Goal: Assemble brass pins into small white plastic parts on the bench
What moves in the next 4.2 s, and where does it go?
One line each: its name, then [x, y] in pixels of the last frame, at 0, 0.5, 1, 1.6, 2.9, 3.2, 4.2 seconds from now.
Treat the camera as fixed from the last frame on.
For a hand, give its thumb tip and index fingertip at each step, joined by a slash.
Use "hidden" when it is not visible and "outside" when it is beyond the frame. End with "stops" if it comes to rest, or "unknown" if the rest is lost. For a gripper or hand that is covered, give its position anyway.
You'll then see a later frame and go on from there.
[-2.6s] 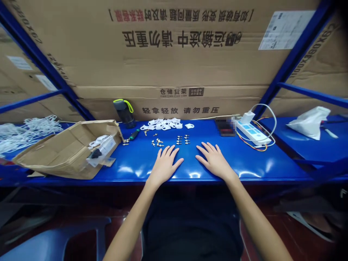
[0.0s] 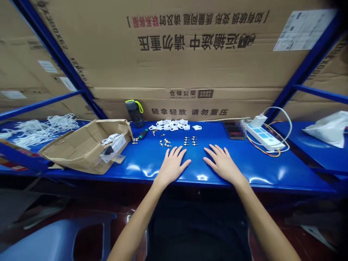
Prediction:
left hand: [190, 160]/[187, 150] [169, 149]/[169, 148] [196, 148]/[193, 143] [194, 145]/[193, 145] [192, 142]/[191, 142] [192, 140]/[192, 140] [187, 140]/[186, 141]
right hand: [204, 159]/[204, 149] [205, 159]/[204, 150] [199, 140]/[196, 140] [195, 145]/[194, 145] [194, 140]/[194, 140] [196, 140]/[195, 142] [195, 144]/[195, 145]

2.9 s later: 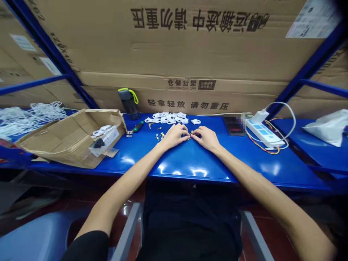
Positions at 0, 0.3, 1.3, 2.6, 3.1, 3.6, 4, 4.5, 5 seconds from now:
left hand: [190, 137]/[189, 137] [190, 135]/[189, 135] [185, 134]/[184, 135] [194, 133]/[193, 139] [192, 133]/[193, 136] [183, 128]/[184, 131] [173, 127]/[172, 129] [191, 135]/[191, 135] [190, 133]/[189, 136]
right hand: [192, 135]/[192, 134] [193, 135]/[193, 136] [193, 139]/[193, 140] [194, 135]/[191, 132] [193, 134]/[192, 134] [199, 133]/[198, 134] [201, 133]/[199, 132] [191, 135]/[190, 135] [192, 136]/[190, 137]

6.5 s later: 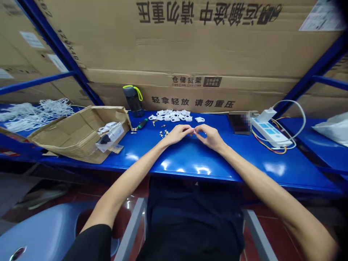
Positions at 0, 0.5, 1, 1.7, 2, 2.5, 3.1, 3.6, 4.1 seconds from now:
brass pin with small white plastic part: [181, 131] [181, 131] [187, 129] [191, 131] [191, 125] [190, 127] hidden hidden hidden
left hand: [195, 129]/[194, 135] [176, 123]/[175, 126] [184, 128]/[185, 127] [184, 129]/[184, 130] [190, 126]/[190, 129] [189, 126]/[189, 129] [175, 125]/[172, 127] stops
right hand: [196, 133]/[195, 134] [206, 131]/[204, 131] [190, 133]/[189, 128] [192, 131]/[190, 132] [191, 128]/[188, 128] [193, 128]/[190, 128] [231, 120]/[233, 117] [243, 126]/[246, 125] [240, 127]/[247, 124]

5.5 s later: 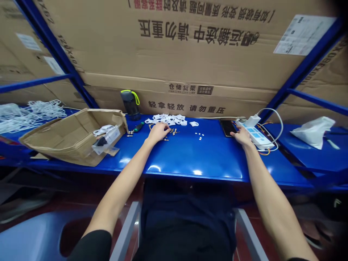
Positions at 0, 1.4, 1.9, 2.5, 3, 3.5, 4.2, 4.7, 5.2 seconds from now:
right hand: [230, 132]/[237, 127] [232, 131]/[236, 128] [230, 133]/[236, 128] [232, 131]/[237, 128] [238, 130]/[237, 128] [239, 129]/[236, 128] [215, 128]/[210, 126] [180, 135]/[176, 130] [179, 135]/[176, 133]

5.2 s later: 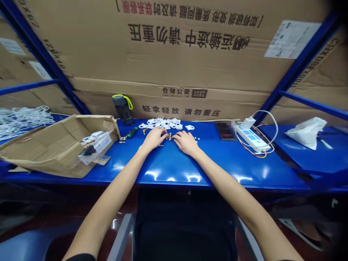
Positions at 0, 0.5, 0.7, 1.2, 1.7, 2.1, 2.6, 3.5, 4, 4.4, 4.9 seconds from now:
left hand: [167, 135]/[167, 135] [171, 137]/[170, 138] [171, 138]/[171, 138] [171, 135]/[170, 137] [172, 137]/[170, 140] [173, 138]/[172, 140] [172, 139]/[171, 140] [175, 142]/[175, 142] [175, 139]/[174, 141] [176, 139]/[175, 140] [169, 134]/[168, 136]

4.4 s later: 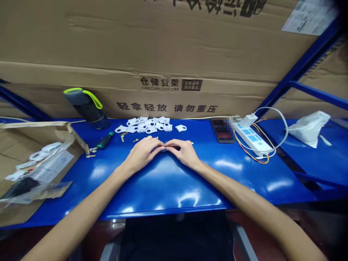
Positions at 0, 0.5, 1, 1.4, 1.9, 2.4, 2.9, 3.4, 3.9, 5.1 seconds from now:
brass pin with small white plastic part: hidden [162, 146] [160, 143] [164, 138] [174, 142] [172, 142] hidden hidden hidden hidden
left hand: [164, 148]/[164, 148] [155, 141]/[154, 142] [154, 142]/[153, 142] [162, 135]/[161, 139] [174, 144]/[174, 142] [171, 143]/[173, 145] [152, 141]/[152, 142] [151, 144]/[150, 144] [168, 145]/[168, 145] [164, 143]/[164, 144]
right hand: [167, 147]/[164, 148] [171, 147]/[165, 144] [161, 144]/[162, 144] [165, 139]/[163, 140] [170, 143]/[172, 142] [171, 144]/[171, 143] [192, 141]/[192, 140] [189, 144]/[186, 141] [180, 147]/[176, 142] [185, 144]/[182, 143]

